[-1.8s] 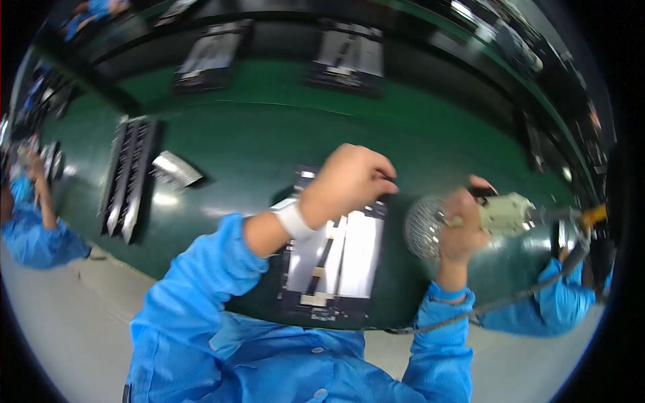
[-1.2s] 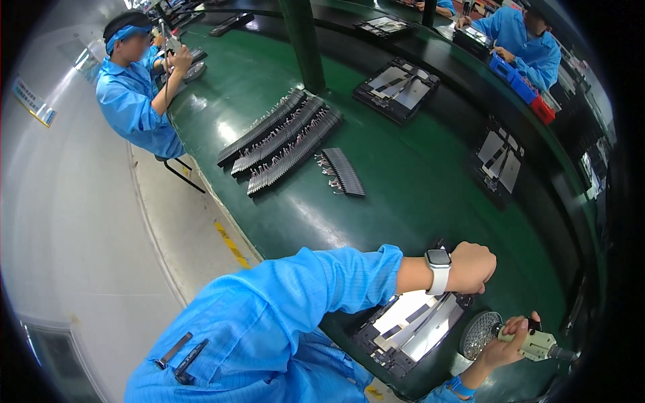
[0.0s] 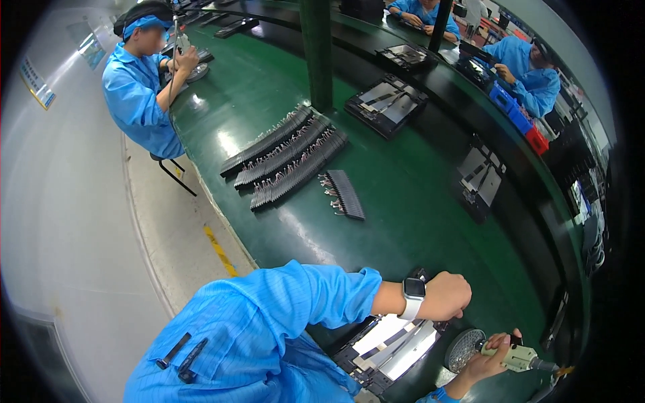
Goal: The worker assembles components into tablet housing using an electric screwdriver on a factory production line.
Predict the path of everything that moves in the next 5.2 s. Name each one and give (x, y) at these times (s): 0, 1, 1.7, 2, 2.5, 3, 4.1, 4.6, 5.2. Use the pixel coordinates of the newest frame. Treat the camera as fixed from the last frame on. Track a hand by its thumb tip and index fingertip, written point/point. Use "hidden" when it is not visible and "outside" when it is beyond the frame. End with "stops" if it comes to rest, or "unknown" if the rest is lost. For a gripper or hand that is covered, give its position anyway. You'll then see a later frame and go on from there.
pale green electric screwdriver: (517, 358) (513, 322) (511, 321) (511, 324) (526, 347) (520, 355) (518, 352) (533, 336) (521, 323)
black tablet housing with silver panel: (391, 343) (391, 343) (391, 343) (391, 343) (397, 326) (400, 324) (410, 322) stops
left hand: (456, 314)/(451, 308) (456, 299)/(456, 297) (457, 297)/(457, 295) (437, 311)/(449, 305) (430, 316)/(446, 308) (424, 319)/(444, 308) (428, 320)/(446, 306) (433, 315)/(452, 301) (439, 314)/(439, 307)
right hand: (508, 336)/(516, 326) (485, 300)/(494, 293) (482, 300)/(492, 291) (479, 301)/(487, 292) (519, 327)/(525, 311) (506, 340)/(515, 325) (505, 334)/(511, 324) (523, 325)/(529, 300) (505, 316)/(512, 285)

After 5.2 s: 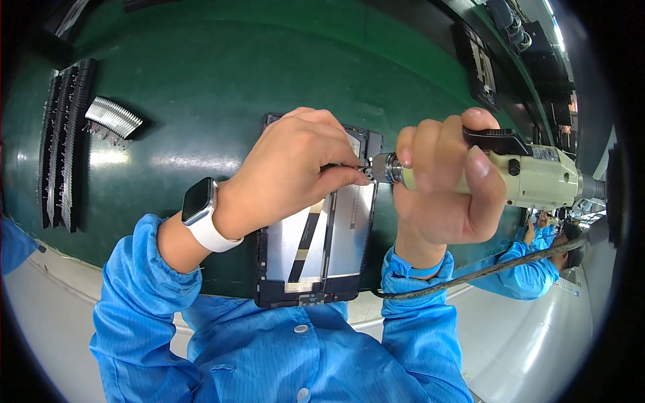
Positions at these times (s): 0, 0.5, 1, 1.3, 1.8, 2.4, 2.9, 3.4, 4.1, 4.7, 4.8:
pale green electric screwdriver: (524, 176) (524, 177) (522, 182) (521, 186) (504, 141) (490, 134) (489, 131) (511, 191) (492, 198) (501, 199) (503, 198)
black tablet housing with silver panel: (314, 217) (317, 216) (317, 216) (317, 216) (317, 216) (317, 216) (317, 216) (276, 61) outside stops
black tablet housing with silver panel: outside outside outside outside outside outside outside outside outside (298, 62) (347, 141)
left hand: (353, 179)/(347, 170) (356, 181)/(344, 171) (357, 184)/(341, 171) (355, 185)/(339, 169) (358, 211)/(370, 150) (356, 207)/(366, 152) (337, 281)/(348, 245) (277, 149)/(295, 127) outside/(96, 0) (164, 106)/(180, 88) (235, 190)/(232, 156)
right hand: (481, 163)/(467, 98) (479, 169)/(460, 103) (475, 174)/(460, 103) (474, 176)/(453, 105) (464, 112)/(456, 87) (442, 109)/(438, 97) (431, 106)/(433, 92) (487, 162)/(490, 136) (461, 173)/(474, 152) (465, 177)/(473, 158) (469, 174)/(476, 157)

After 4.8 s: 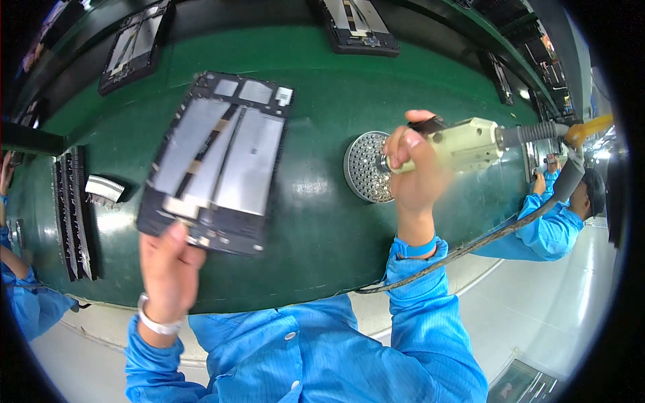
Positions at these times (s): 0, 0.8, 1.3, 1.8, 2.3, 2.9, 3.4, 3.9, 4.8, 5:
pale green electric screwdriver: (462, 145) (462, 145) (475, 162) (435, 145) (456, 159) (456, 162) (417, 126) (387, 141) (475, 121) (467, 116)
black tablet housing with silver panel: (219, 161) (258, 240) stops
left hand: (175, 224)/(173, 199) (122, 205)/(123, 181) (130, 190)/(131, 167) (102, 189)/(103, 174) (288, 106)/(285, 94) (289, 103)/(284, 90) (301, 164)/(296, 153) (302, 163)/(299, 153) (278, 209)/(283, 179) (282, 213)/(287, 182)
right hand: (407, 134)/(410, 113) (414, 134)/(417, 125) (416, 145)/(429, 129) (384, 139)/(406, 119) (397, 146)/(412, 125) (387, 150)/(403, 127) (329, 136)/(328, 104) (312, 149)/(310, 121) (409, 108)/(400, 81) (424, 103)/(421, 89)

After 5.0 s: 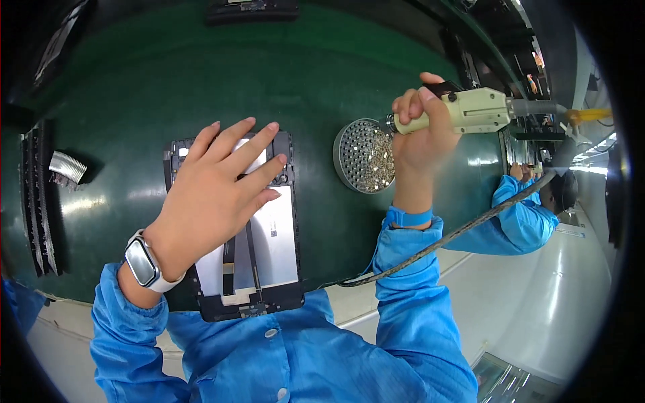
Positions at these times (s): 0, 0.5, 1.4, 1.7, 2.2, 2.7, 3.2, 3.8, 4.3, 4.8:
pale green electric screwdriver: (469, 111) (462, 105) (435, 89) (423, 92) (406, 83) (386, 139) (451, 150) (444, 136) (446, 136) (476, 170)
black tablet housing with silver panel: (240, 227) (240, 227) (240, 227) (240, 227) (240, 227) (240, 228) (205, 214) (85, 18) stops
black tablet housing with silver panel: (252, 10) (252, 10) (252, 10) (252, 10) (252, 10) (252, 10) (252, 10) (252, 10) outside (249, 140)
left hand: (265, 197)/(273, 162) (261, 192)/(272, 163) (272, 188)/(281, 156) (278, 191)/(286, 157) (256, 228)/(255, 171) (221, 305)/(184, 254) (169, 279)/(159, 217) (60, 46)/(60, 42) outside/(145, 8) (203, 160)/(187, 124)
right hand: (426, 92)/(424, 77) (414, 87)/(413, 79) (354, 74)/(348, 50) (337, 83)/(333, 63) (317, 82)/(315, 65) (294, 133)/(296, 97) (390, 119)/(404, 90) (411, 117)/(424, 102) (403, 120)/(429, 106) (429, 159)/(439, 133)

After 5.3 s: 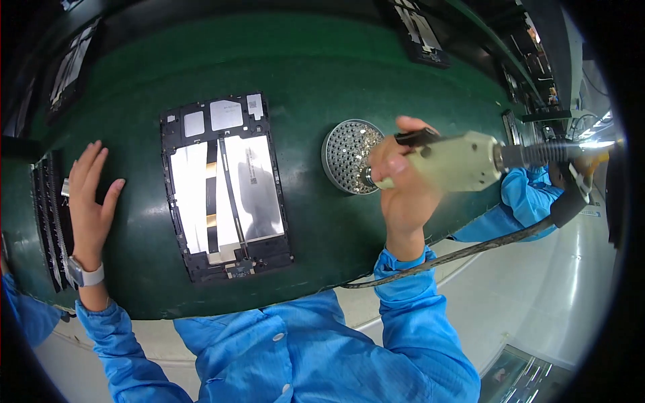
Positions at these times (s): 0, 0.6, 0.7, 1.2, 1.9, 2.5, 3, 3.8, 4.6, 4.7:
pale green electric screwdriver: (453, 162) (382, 73) stops
round metal screw tray: (354, 156) (357, 160) (358, 162) (356, 155) (351, 155) (347, 150) (353, 158) (356, 161) (359, 156) (346, 171)
left hand: (110, 179)/(104, 151) (112, 174)/(107, 155) (114, 173)/(108, 155) (113, 170)/(105, 156) (111, 171)/(106, 155) (109, 173)/(104, 157) (108, 178)/(105, 163) stops
right hand: (392, 157)/(406, 117) (341, 191)/(374, 130) (342, 191)/(376, 131) (339, 183)/(375, 130) (324, 212)/(338, 155) (323, 209)/(323, 160) (336, 185)/(362, 133) (333, 214)/(338, 165) (340, 188)/(360, 139) (331, 201)/(353, 146)

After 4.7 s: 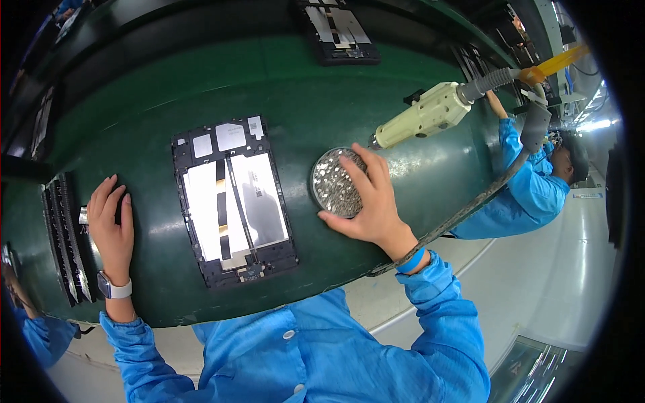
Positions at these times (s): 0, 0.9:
right hand: (329, 210)/(344, 159) (326, 230)/(317, 195)

